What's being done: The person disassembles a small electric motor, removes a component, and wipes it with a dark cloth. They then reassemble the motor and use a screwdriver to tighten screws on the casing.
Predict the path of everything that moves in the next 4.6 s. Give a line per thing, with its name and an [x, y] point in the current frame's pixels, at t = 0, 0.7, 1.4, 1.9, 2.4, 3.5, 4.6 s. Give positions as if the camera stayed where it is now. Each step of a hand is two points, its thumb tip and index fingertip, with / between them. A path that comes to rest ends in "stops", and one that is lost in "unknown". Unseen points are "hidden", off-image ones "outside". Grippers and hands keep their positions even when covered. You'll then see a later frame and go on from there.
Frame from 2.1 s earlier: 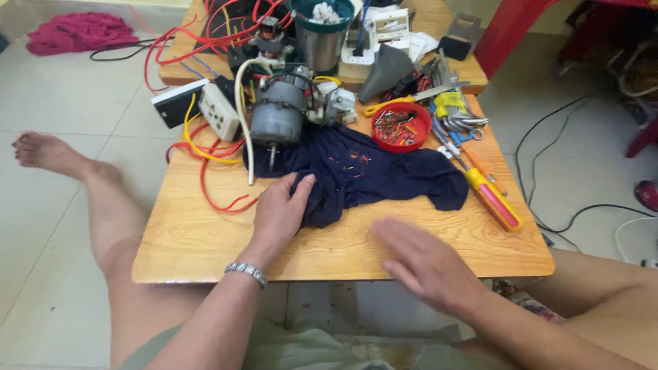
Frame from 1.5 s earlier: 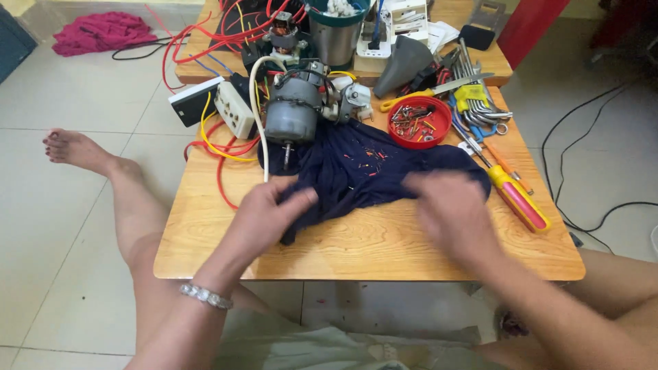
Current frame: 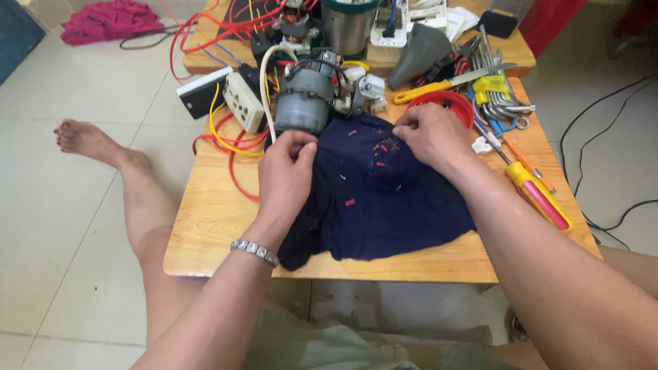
dark navy cloth: [375, 200] [372, 192] [393, 187] [377, 165] [403, 171] [442, 191] [432, 169]
grey electric motor: [306, 100] [306, 100] [306, 100] [306, 100] [306, 100] [306, 100] [312, 112]
left hand: [313, 149]/[316, 144] [315, 172]/[315, 162] [323, 242]/[321, 234] [349, 216]/[348, 199] [380, 190]/[380, 163] [410, 208]/[404, 172] [350, 101]/[351, 125]
right hand: [400, 134]/[397, 129] [390, 150]/[381, 120] [489, 201]/[495, 215] [432, 197]/[452, 174] [496, 161]/[502, 168] [501, 236]/[478, 225] [500, 181]/[498, 175]

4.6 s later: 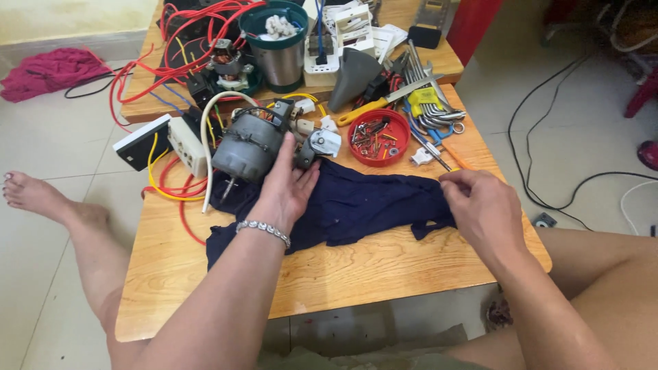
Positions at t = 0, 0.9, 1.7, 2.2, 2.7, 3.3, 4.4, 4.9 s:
dark navy cloth: [344, 206] [322, 194] stops
grey electric motor: [252, 146] [276, 161] [269, 172] [270, 171] [272, 173] [271, 174] [272, 175] [269, 181]
small orange screwdriver: [456, 157] hidden [332, 211] [332, 210] [332, 211] [333, 210] [329, 195] [328, 194]
left hand: [289, 130]/[299, 150] [315, 163]/[340, 171] [317, 162]/[320, 170] [315, 161]/[322, 169] [318, 157]/[331, 167] [317, 160]/[330, 168] [313, 156]/[334, 167] [312, 159]/[327, 167]
right hand: [442, 189]/[441, 182] [473, 159]/[487, 153] [343, 208]/[333, 216] [339, 205]/[337, 214] [339, 208]/[337, 215] [341, 209]/[335, 216] [337, 195]/[333, 201] [335, 208]/[341, 212]

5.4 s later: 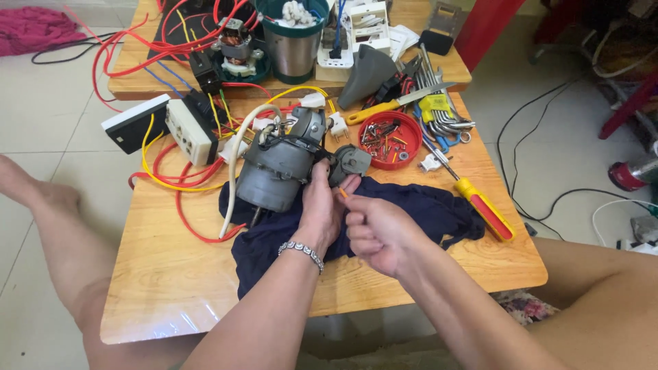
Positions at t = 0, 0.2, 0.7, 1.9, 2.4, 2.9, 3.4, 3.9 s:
small orange screwdriver: [343, 194] [341, 194] [346, 199] [352, 202] [362, 211] [347, 197] stops

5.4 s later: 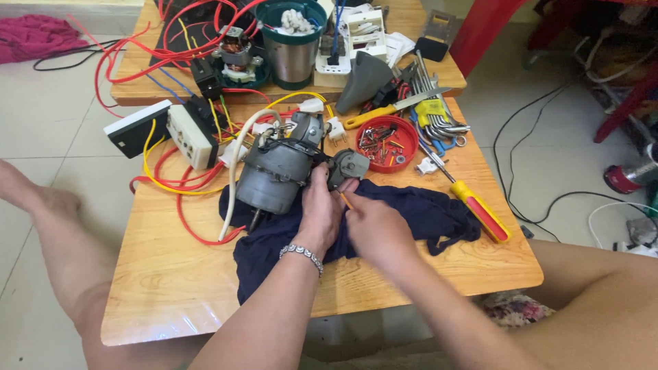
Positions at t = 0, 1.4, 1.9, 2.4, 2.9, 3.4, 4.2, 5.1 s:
grey electric motor: [276, 175] [276, 171] [274, 172] [276, 171] [277, 172] [276, 167] [285, 163] [285, 166]
small orange screwdriver: [347, 201] [359, 188] [405, 144] [433, 139] [432, 166] [406, 154] [394, 179] [396, 185]
round red dish of screws: [387, 144] [387, 144] [387, 144] [398, 144] [400, 176] [382, 162] [375, 157] [375, 157]
left hand: [325, 160]/[337, 168] [326, 159]/[337, 167] [325, 159]/[336, 165] [326, 159]/[338, 164] [328, 160]/[338, 164] [327, 163]/[338, 166] [325, 170]/[324, 184] [325, 176]/[326, 191]
right hand: [348, 211]/[343, 200] [341, 208]/[345, 204] [391, 161]/[394, 160] [422, 158]/[425, 153] [426, 180]/[434, 172] [405, 167]/[416, 159] [361, 181]/[364, 181] [363, 194]/[364, 188]

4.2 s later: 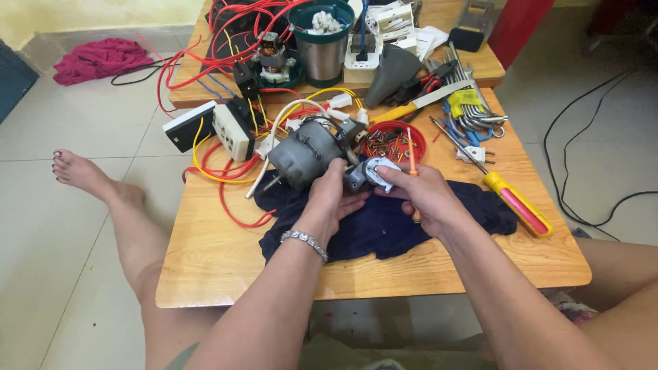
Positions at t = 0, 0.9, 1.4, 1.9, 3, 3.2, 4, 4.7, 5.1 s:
grey electric motor: [307, 153] [307, 155] [304, 155] [304, 154] [302, 155] [303, 156] [303, 153] [298, 134] [300, 129]
small orange screwdriver: [413, 166] [415, 172] [411, 166] [407, 174] [410, 176] [411, 177] [398, 169] [405, 181] [398, 184]
left hand: [345, 159]/[346, 174] [344, 164]/[347, 181] [318, 173]/[336, 184] [324, 177]/[337, 182] [326, 175]/[339, 179] [326, 173]/[338, 177] [326, 166]/[338, 168] [286, 100]/[313, 130] [285, 96]/[310, 130]
right hand: [378, 169]/[384, 170] [381, 181]/[384, 176] [381, 167]/[382, 170] [378, 174]/[381, 160] [377, 179]/[379, 165] [377, 179]/[379, 166] [367, 168]/[370, 166] [382, 184]/[373, 177] [376, 187]/[367, 181]

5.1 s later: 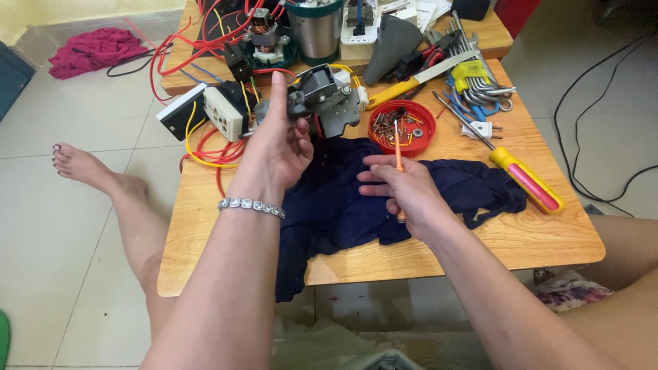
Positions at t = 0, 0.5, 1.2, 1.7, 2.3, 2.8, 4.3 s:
grey electric motor: [291, 108] [299, 95] [308, 116] [304, 125] [298, 143] [295, 142] [287, 114]
small orange screwdriver: [399, 162] [394, 164] [419, 125] [407, 143] [413, 166] [399, 171] [382, 170]
left hand: [273, 72]/[302, 109] [286, 51]/[309, 98] [330, 100]/[335, 132] [340, 144]/[344, 149] [351, 182]/[347, 171] [332, 171]/[335, 170] [271, 80]/[309, 112]
right hand: [375, 167]/[367, 161] [373, 171]/[364, 165] [392, 116]/[386, 116] [361, 151]/[375, 126] [375, 198]/[378, 155] [365, 201]/[370, 159] [362, 142]/[344, 144]

